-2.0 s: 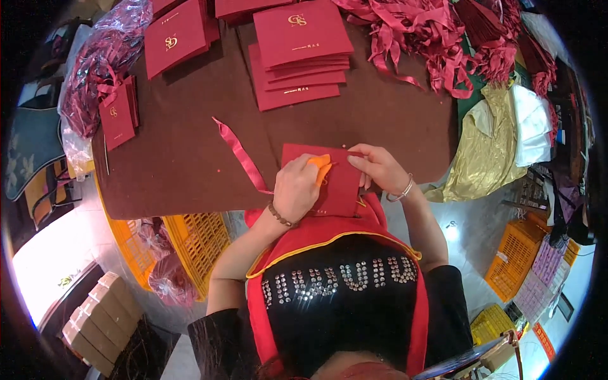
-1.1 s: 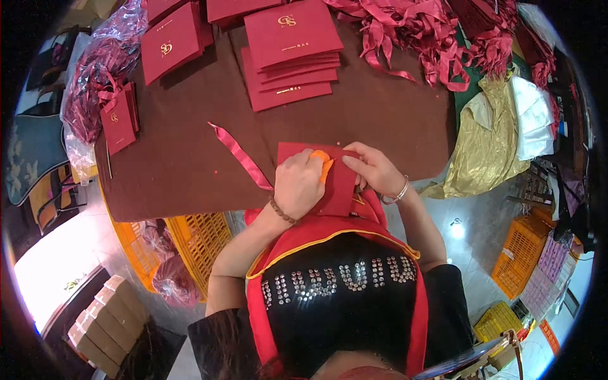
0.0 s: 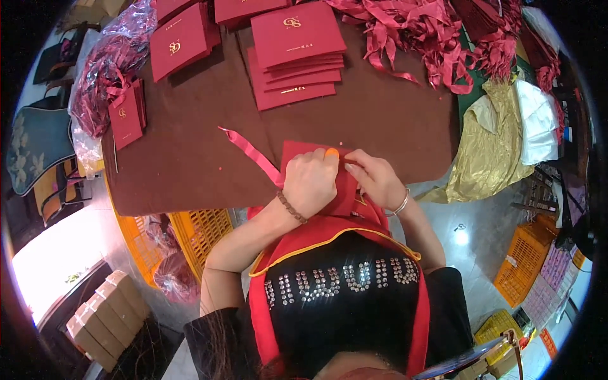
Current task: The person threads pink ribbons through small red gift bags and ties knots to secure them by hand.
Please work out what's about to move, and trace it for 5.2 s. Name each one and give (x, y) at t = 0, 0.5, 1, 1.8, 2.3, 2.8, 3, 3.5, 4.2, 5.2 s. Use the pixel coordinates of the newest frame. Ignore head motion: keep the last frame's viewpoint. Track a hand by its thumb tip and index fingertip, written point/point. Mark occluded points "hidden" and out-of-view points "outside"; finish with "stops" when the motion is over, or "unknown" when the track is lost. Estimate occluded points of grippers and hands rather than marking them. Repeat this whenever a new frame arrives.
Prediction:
small red gift bag with gold logo: (324, 180) (320, 178) (322, 177) (309, 189) (311, 185) (313, 184) (315, 183) (314, 178) (305, 183) (315, 179)
pink satin ribbon: (273, 174) (274, 176) (272, 181) (277, 207) (279, 203) (286, 202) (291, 199) (302, 187) (305, 185) (322, 174)
left hand: (329, 167)/(327, 164) (330, 167)/(326, 164) (341, 167)/(336, 161) (323, 171)/(321, 168) (323, 170)/(324, 166) (332, 165)/(330, 164) (335, 161)/(333, 158) (289, 103)/(293, 94) (245, 147)/(240, 145) (285, 167)/(284, 153)
right hand: (350, 167)/(346, 161) (348, 171)/(346, 164) (354, 166)/(353, 158) (340, 184)/(336, 175) (342, 181)/(337, 171) (347, 178)/(344, 170) (348, 176)/(346, 171) (346, 172)/(343, 163) (317, 156)/(314, 148) (320, 151)/(319, 147)

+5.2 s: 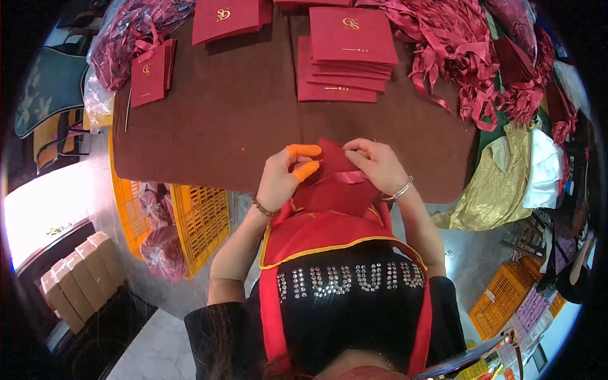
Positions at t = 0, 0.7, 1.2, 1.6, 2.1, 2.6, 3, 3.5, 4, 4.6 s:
pink satin ribbon: (347, 177) (348, 178) (349, 179) (350, 179) (347, 177) (349, 177) (349, 182) (307, 185) (318, 188) (329, 165)
left hand: (312, 163)/(313, 148) (325, 160)/(321, 146) (327, 158)/(323, 141) (334, 159)/(331, 149) (328, 162)/(323, 148) (328, 161)/(326, 156) (328, 158)/(330, 151) (326, 164)/(324, 162) (352, 129)/(349, 127) (307, 78)/(316, 85)
right hand: (349, 154)/(348, 150) (347, 155)/(345, 148) (347, 156)/(342, 151) (347, 158)/(344, 151) (349, 158)/(345, 151) (350, 158)/(348, 151) (349, 163)/(347, 153) (340, 181)/(341, 175) (339, 182)/(339, 175) (345, 172)/(342, 166)

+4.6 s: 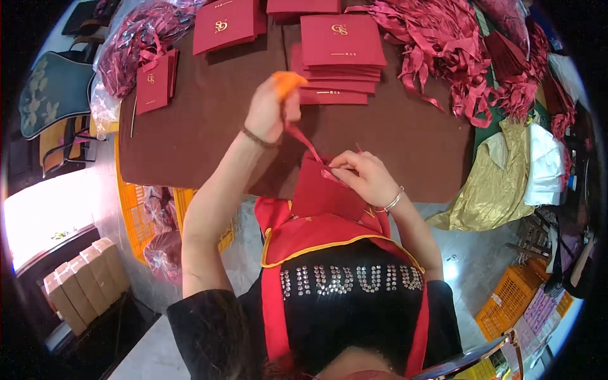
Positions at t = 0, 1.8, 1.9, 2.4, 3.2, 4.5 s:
small red gift bag with gold logo: (328, 188) (329, 188) (330, 186) (325, 190) (320, 196) (349, 179)
pink satin ribbon: (321, 166) (332, 167) (332, 166) (356, 141) (353, 159) (365, 155)
left hand: (297, 83)/(307, 89) (292, 117)/(296, 106) (307, 121)/(308, 109) (358, 151)/(349, 152) (357, 142)/(355, 137) (320, 181)/(328, 149)
right hand: (338, 173)/(335, 167) (350, 193)/(366, 149) (348, 193)/(361, 152) (340, 190)/(354, 160) (336, 191)/(351, 158) (387, 147)/(386, 141)

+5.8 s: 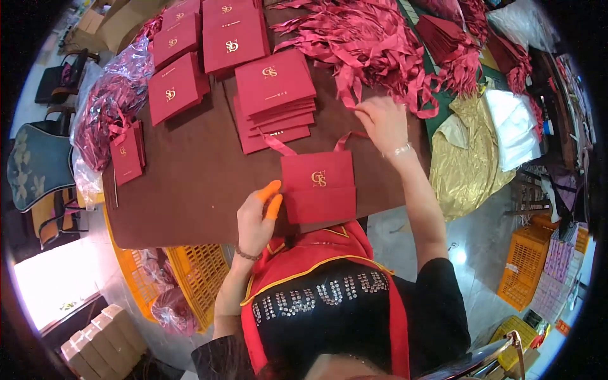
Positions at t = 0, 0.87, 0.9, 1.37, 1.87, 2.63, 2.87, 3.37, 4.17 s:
small red gift bag with gold logo: (318, 187) (318, 187) (318, 187) (318, 187) (318, 187) (318, 187) (318, 187) (318, 187) (304, 203)
pink satin ribbon: (353, 103) (281, 163) (282, 163) (289, 164) (292, 193) (294, 166) (271, 179) (256, 180) (237, 195)
left hand: (279, 200)/(276, 184) (245, 179)/(241, 162) (244, 182)/(242, 169) (235, 196)/(234, 179) (215, 210)/(222, 190) (221, 174)/(229, 164) (210, 183)/(203, 171) (312, 204)/(313, 185) (287, 201)/(288, 193)
right hand: (361, 113)/(361, 107) (351, 159)/(341, 151) (350, 158)/(339, 152) (351, 152)/(348, 154) (365, 157)/(363, 156) (380, 162)/(375, 156) (341, 182)/(337, 183) (319, 192)/(310, 199) (324, 190)/(321, 170)

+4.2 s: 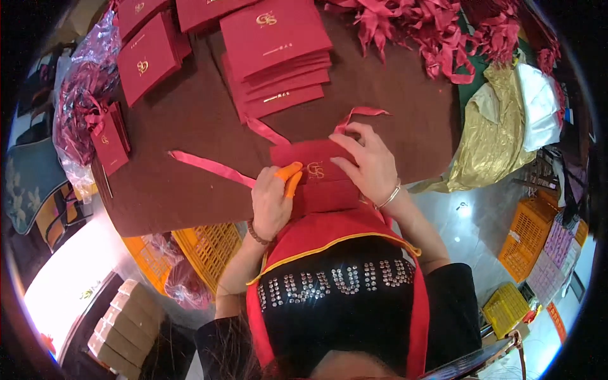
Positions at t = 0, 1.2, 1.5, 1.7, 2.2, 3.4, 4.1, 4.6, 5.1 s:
small red gift bag with gold logo: (316, 177) (321, 188) (321, 189) (320, 190) (318, 191) (317, 193) (312, 207) stops
pink satin ribbon: (344, 123) (348, 141) (348, 144) (348, 146) (349, 145) (348, 161) (336, 161) (336, 154) (342, 151)
pink satin ribbon: (237, 177) (259, 182) (260, 184) (261, 184) (261, 182) (257, 182) (246, 192) (268, 198) (287, 197)
left hand: (297, 175)/(297, 165) (326, 184)/(319, 179) (324, 185)/(316, 181) (324, 186)/(317, 182) (321, 187)/(314, 185) (325, 190)/(319, 184) (315, 183)/(311, 179) (322, 183)/(314, 176) (331, 178)/(325, 174)
right hand: (339, 160)/(337, 138) (344, 167)/(344, 168) (343, 170)/(341, 171) (343, 172)/(340, 172) (343, 172)/(340, 172) (341, 188)/(337, 175) (338, 197)/(333, 186) (337, 193)/(336, 183) (340, 192)/(343, 183)

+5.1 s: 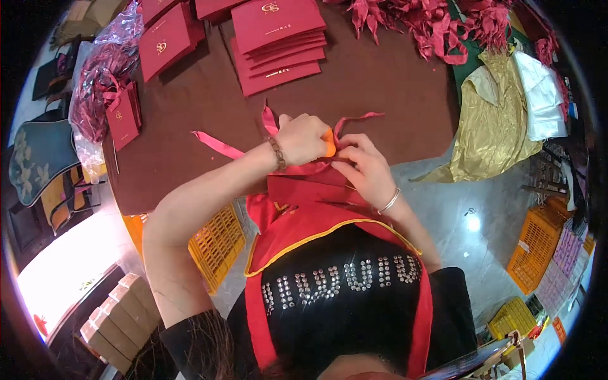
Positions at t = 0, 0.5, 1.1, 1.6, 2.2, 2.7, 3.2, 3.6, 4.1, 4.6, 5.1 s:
small red gift bag with gold logo: (312, 179) (309, 171) (313, 156) (308, 164) (313, 165) (315, 169) (320, 168) (318, 167) stops
pink satin ribbon: (340, 125) (345, 122) (350, 104) (353, 103) (363, 105) (370, 110) (371, 110) (376, 107) (370, 111) (375, 112) (386, 105)
pink satin ribbon: (285, 170) (281, 163) (287, 146) (268, 144) (277, 159) (298, 161) (308, 159) (296, 168) (312, 158) (317, 155) (318, 158)
left hand: (329, 152)/(324, 151) (304, 86)/(310, 76) (237, 161)/(238, 146) (215, 153)/(219, 143) (227, 152)/(228, 121) (280, 156)/(274, 130) (288, 163)/(293, 154) (244, 159)/(246, 145) (251, 160)/(248, 143) (251, 148)/(244, 134) (275, 154)/(271, 138)
right hand: (338, 166)/(341, 158) (340, 158)/(343, 143) (354, 135)/(355, 113) (308, 132)/(311, 124) (316, 132)/(312, 125) (317, 137)/(313, 130) (319, 138)/(315, 132) (330, 132)/(324, 130) (347, 150)/(346, 144) (371, 133)/(370, 125) (359, 129)/(357, 118)

